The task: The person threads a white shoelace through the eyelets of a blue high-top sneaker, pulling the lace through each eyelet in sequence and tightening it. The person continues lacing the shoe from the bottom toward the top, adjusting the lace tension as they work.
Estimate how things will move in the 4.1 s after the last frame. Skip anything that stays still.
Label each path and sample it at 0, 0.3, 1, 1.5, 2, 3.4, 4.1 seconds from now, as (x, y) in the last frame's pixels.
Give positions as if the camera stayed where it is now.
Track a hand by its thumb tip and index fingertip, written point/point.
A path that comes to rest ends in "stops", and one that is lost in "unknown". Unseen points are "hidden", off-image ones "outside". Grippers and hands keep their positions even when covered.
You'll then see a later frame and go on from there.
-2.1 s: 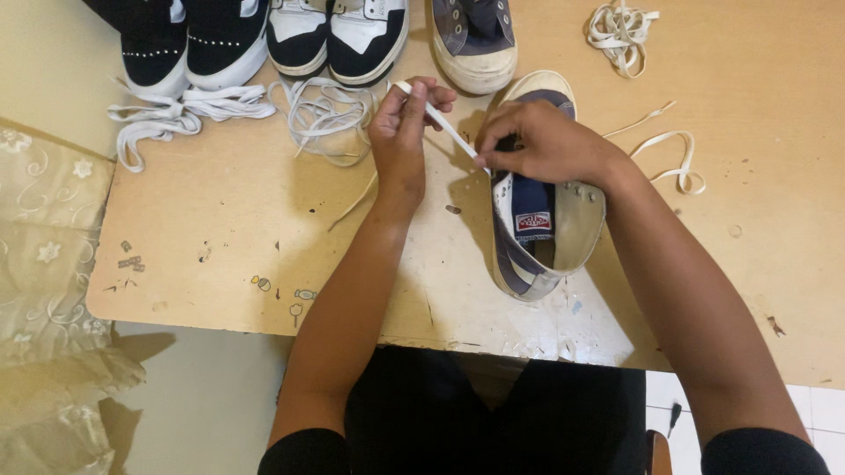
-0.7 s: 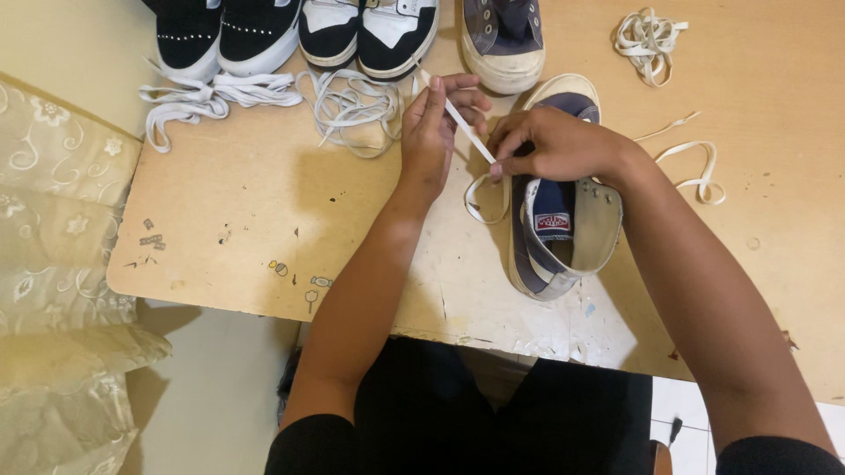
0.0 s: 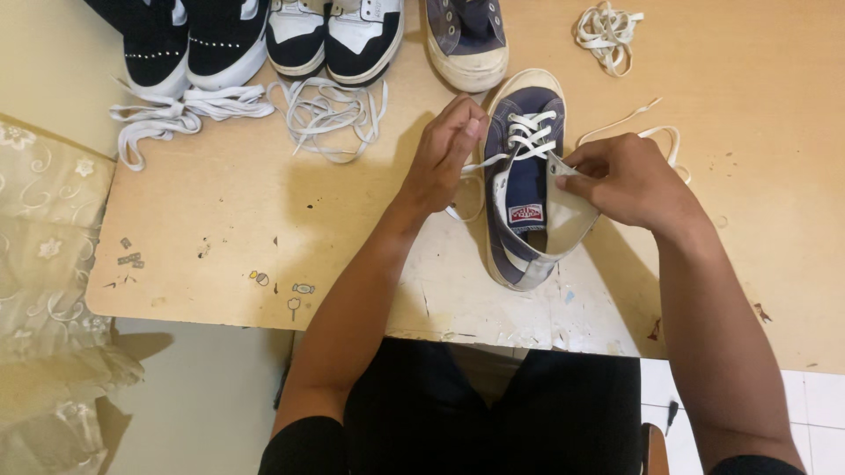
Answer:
white shoelace of the blue sneaker: (526, 137) (544, 139) (550, 142) (559, 144) (563, 149) (536, 139) (534, 141)
left hand: (471, 117)/(475, 136) (520, 128)/(523, 131) (553, 160)/(564, 149) (546, 158)/(550, 153) (547, 158)/(546, 152) (514, 165)/(515, 160) (514, 157)/(517, 146)
right hand: (561, 182)/(569, 169) (574, 179)/(569, 175) (575, 182)/(568, 177) (575, 176)/(568, 172) (575, 172)/(568, 169) (588, 171)/(583, 153) (599, 157)/(604, 154)

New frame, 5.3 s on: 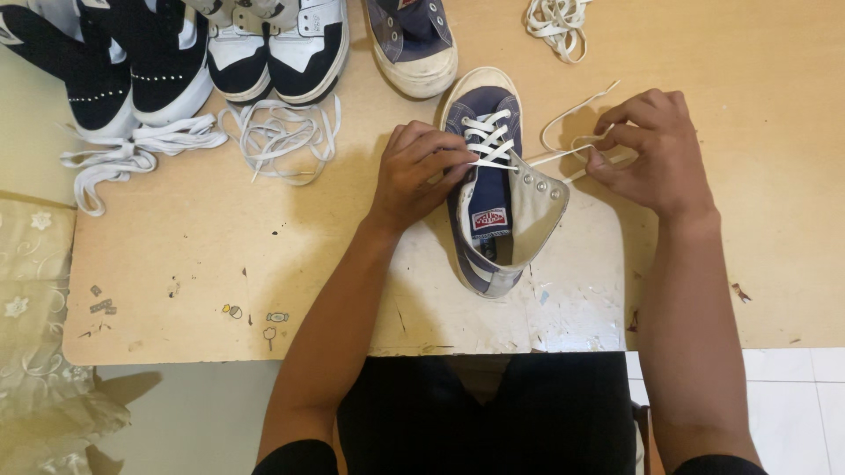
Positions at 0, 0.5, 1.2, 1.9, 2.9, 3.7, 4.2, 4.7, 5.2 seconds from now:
left hand: (468, 163)/(469, 158) (455, 177)/(473, 155) (449, 192)/(454, 185) (445, 190)/(454, 185) (455, 187)/(458, 186) (449, 187)/(459, 184) (448, 186)/(460, 181) (451, 185)/(458, 179) (455, 188)/(460, 183)
right hand: (592, 155)/(599, 153) (541, 186)/(530, 158) (542, 185)/(542, 171) (519, 191)/(524, 167) (522, 170)/(516, 171) (627, 103)/(638, 96) (676, 99)/(676, 96) (634, 120)/(628, 107) (559, 154)/(565, 147)

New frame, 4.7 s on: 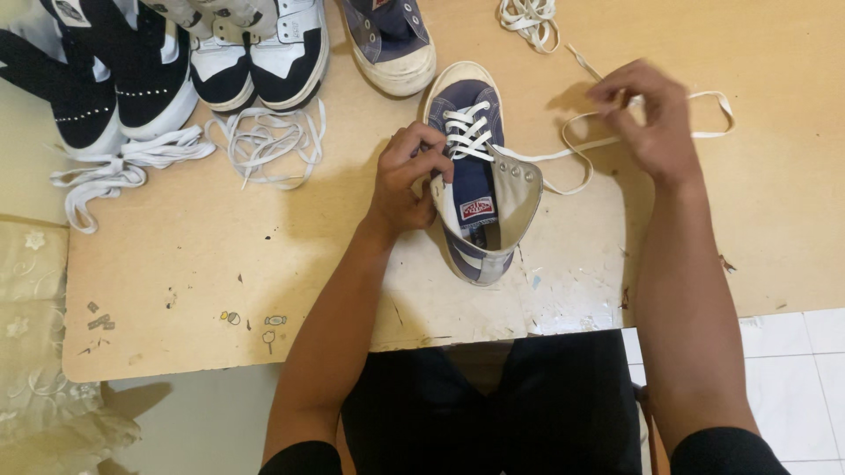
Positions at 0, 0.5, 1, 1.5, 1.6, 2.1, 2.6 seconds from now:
blue high-top sneaker: (478, 179) (481, 177) (481, 178) (478, 178) (477, 178) (474, 186) (474, 199)
white shoelace of the blue sneaker: (469, 135) (473, 135) (475, 136) (472, 135) (471, 133) (468, 140) (561, 148)
left hand: (437, 181)/(443, 174) (441, 184)/(444, 178) (440, 184)/(444, 177) (441, 182)/(443, 177) (439, 183)/(442, 176) (449, 167)/(467, 143) (549, 155)/(546, 155)
right hand: (613, 105)/(606, 93) (542, 144)/(548, 137) (591, 119)/(586, 110) (778, 47)/(792, 54) (798, 52)/(814, 55) (664, 78)/(686, 55) (548, 125)/(565, 54)

